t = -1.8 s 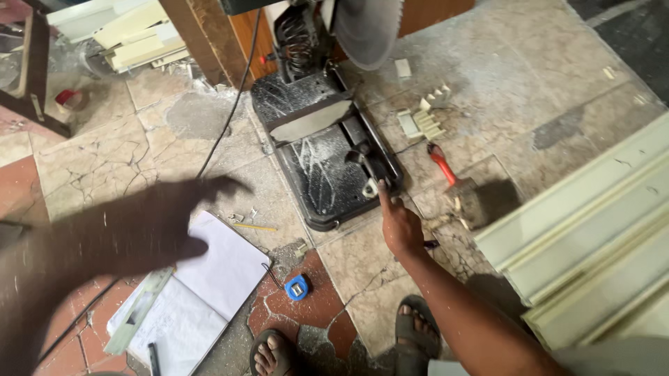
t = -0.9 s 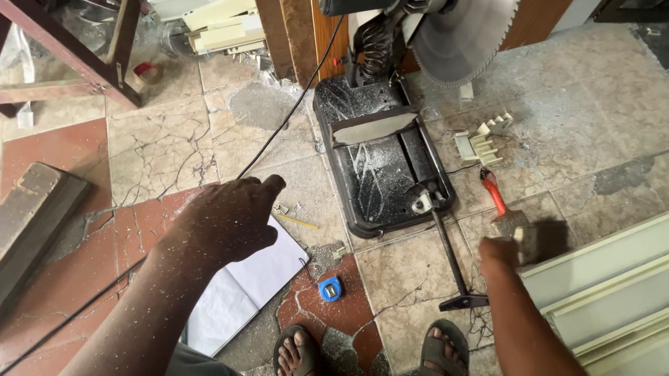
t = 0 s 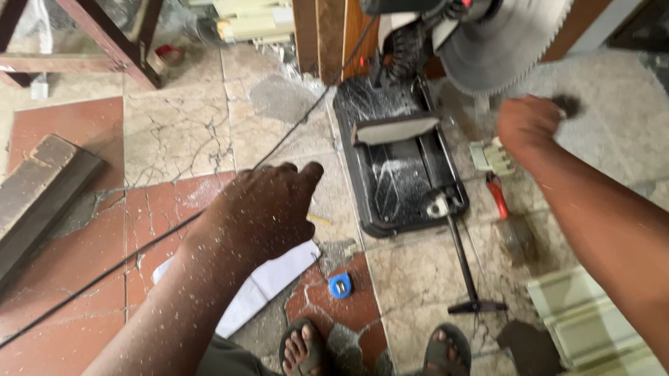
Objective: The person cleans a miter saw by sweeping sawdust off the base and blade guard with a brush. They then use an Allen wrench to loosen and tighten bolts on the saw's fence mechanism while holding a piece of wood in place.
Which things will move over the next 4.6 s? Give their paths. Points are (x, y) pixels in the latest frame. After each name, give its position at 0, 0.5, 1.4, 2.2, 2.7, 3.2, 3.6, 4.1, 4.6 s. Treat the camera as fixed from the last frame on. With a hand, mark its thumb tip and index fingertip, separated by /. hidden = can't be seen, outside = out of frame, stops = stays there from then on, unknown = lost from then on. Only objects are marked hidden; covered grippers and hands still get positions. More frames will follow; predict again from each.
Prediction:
wooden-handled paintbrush: (559, 108) (377, 181) (421, 170) (514, 181) (425, 249) (424, 133) (354, 167) (434, 319) (416, 147)
left hand: (301, 225)/(302, 184) (317, 223)/(319, 179) (313, 206)/(310, 176) (332, 199)/(343, 152) (319, 193)/(324, 156) (314, 186)/(316, 157) (329, 191)/(336, 158) (327, 205)/(346, 163) (325, 212)/(333, 180)
right hand: (515, 117)/(516, 122) (403, 188)/(402, 188) (457, 159)/(458, 154) (565, 202)/(559, 188) (452, 239)/(452, 243) (461, 134)/(461, 131) (336, 174)/(339, 159) (452, 275)/(442, 261) (448, 144)/(446, 144)

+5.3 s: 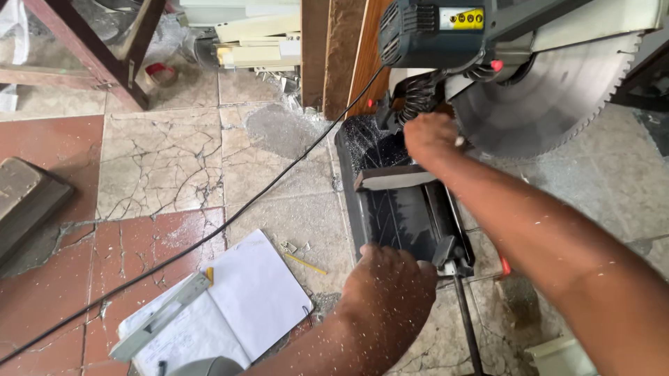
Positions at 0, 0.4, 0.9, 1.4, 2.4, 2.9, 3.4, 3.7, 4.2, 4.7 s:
wooden-handled paintbrush: (458, 141) (416, 130) (356, 132) (445, 107) (438, 209) (311, 235) (359, 222) (390, 274) (388, 212) (488, 238)
left hand: (404, 323)/(404, 282) (404, 320)/(404, 273) (395, 335)/(403, 272) (403, 320)/(400, 285) (401, 326)/(398, 299) (372, 316)/(369, 304) (359, 308)/(354, 292) (359, 303)/(356, 284) (373, 291)/(380, 264) (371, 278)/(373, 250)
right hand: (422, 140)/(426, 139) (438, 119)/(445, 115) (380, 139)/(377, 132) (439, 135)/(440, 137) (475, 234)/(479, 227) (355, 268)/(359, 275) (408, 228)/(402, 212) (420, 285)/(413, 276) (423, 227)/(420, 217) (513, 248)/(511, 242)

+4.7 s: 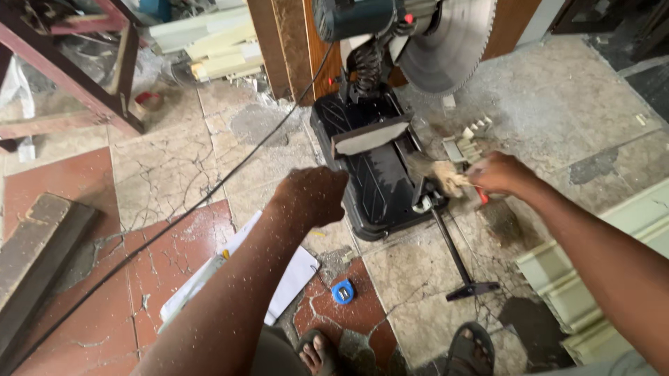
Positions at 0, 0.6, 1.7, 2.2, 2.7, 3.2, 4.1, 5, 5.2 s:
wooden-handled paintbrush: (447, 176) (478, 173) (441, 162) (476, 137) (374, 168) (331, 186) outside (380, 105) (318, 107)
left hand: (332, 207)/(332, 188) (300, 215)/(305, 173) (301, 219)/(294, 194) (302, 214)/(294, 194) (317, 207)/(308, 176) (321, 204)/(314, 174) (313, 201)/(306, 174) (314, 210)/(309, 187) (322, 204)/(320, 191)
right hand: (467, 178)/(468, 175) (510, 184)/(503, 169) (444, 183)/(450, 182) (473, 160)/(479, 159) (411, 174)/(409, 171) (384, 196)/(378, 194) (397, 65)/(405, 45) (420, 102)/(414, 101) (364, 110)/(353, 100)

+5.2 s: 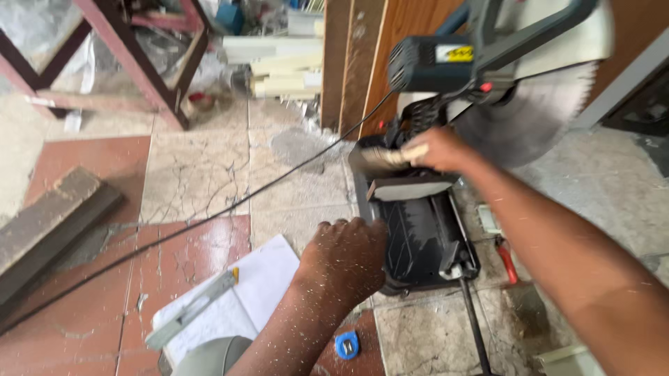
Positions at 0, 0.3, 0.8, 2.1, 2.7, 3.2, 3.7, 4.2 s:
wooden-handled paintbrush: (385, 158) (368, 144) hidden (383, 203) (545, 266) (511, 346) (508, 339) (508, 339)
black Allen wrench: hidden hidden hidden hidden hidden hidden (406, 289) (414, 315)
left hand: (366, 260)/(365, 244) (371, 261)/(362, 241) (366, 256)/(361, 240) (374, 271)/(377, 238) (365, 270)/(367, 235) (361, 279)/(363, 244) (356, 291)/(351, 260) (362, 292)/(356, 263)
right hand: (415, 161)/(404, 148) (394, 150)/(385, 144) (435, 152)/(434, 151) (425, 234)/(416, 224) (597, 337)/(596, 313) (521, 363)/(532, 351) (402, 292)/(411, 294) (406, 332)/(407, 339)

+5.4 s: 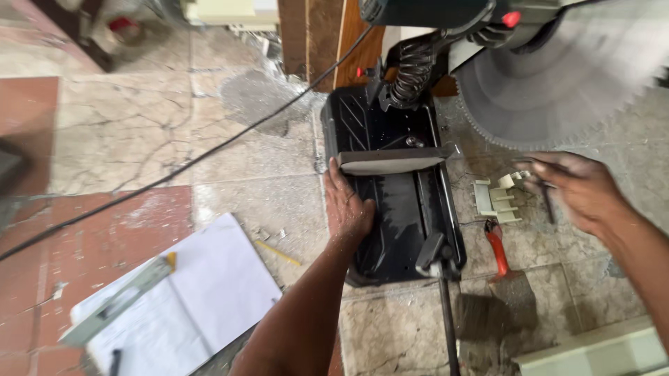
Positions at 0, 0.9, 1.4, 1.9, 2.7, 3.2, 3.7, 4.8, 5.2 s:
black Allen wrench: (545, 188) (433, 138) (440, 148) (436, 149) (428, 149) (419, 134) (432, 126) (434, 142) (438, 147)
left hand: (369, 204)/(327, 159) (367, 196)/(338, 155) (366, 192)/(338, 153) (368, 186)/(335, 149) (370, 199)/(335, 162) (367, 195)/(336, 156) stops
right hand: (541, 168)/(534, 162) (428, 139)/(422, 139) (458, 136)/(459, 132) (436, 118)/(435, 118) (443, 117)/(442, 117) (432, 121)/(433, 111) (434, 126)/(432, 125) (437, 140)/(440, 137) (440, 144)/(441, 144)

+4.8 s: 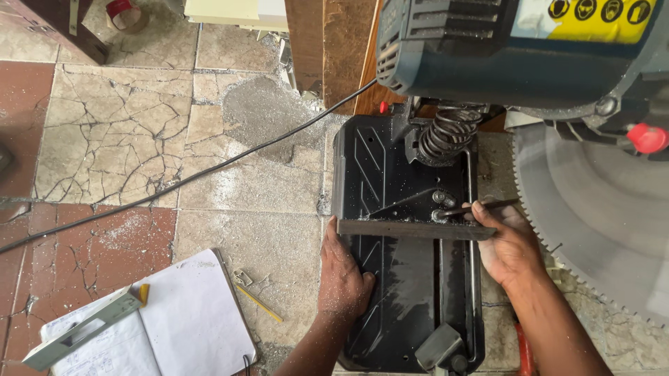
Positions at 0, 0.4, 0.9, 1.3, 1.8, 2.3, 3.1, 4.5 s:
black Allen wrench: (474, 208) (477, 212) (498, 202) (490, 189) (492, 203) (499, 201) (433, 172) outside
metal saw fence: (415, 229) (415, 229) (410, 220) (408, 210) (414, 232) (417, 236) (414, 225) (443, 262)
left hand: (366, 276)/(328, 216) (365, 276)/(328, 216) (482, 243)/(468, 201) (467, 228)/(453, 197) (475, 255)/(461, 230) (480, 254)/(465, 222) (464, 247)/(456, 224) (388, 282)/(383, 255)
right hand: (478, 208)/(484, 203) (481, 210)/(483, 208) (482, 195)/(479, 192) (485, 195)/(478, 196) (471, 162)/(466, 160) (473, 150)/(470, 143) (453, 186)/(447, 163) outside

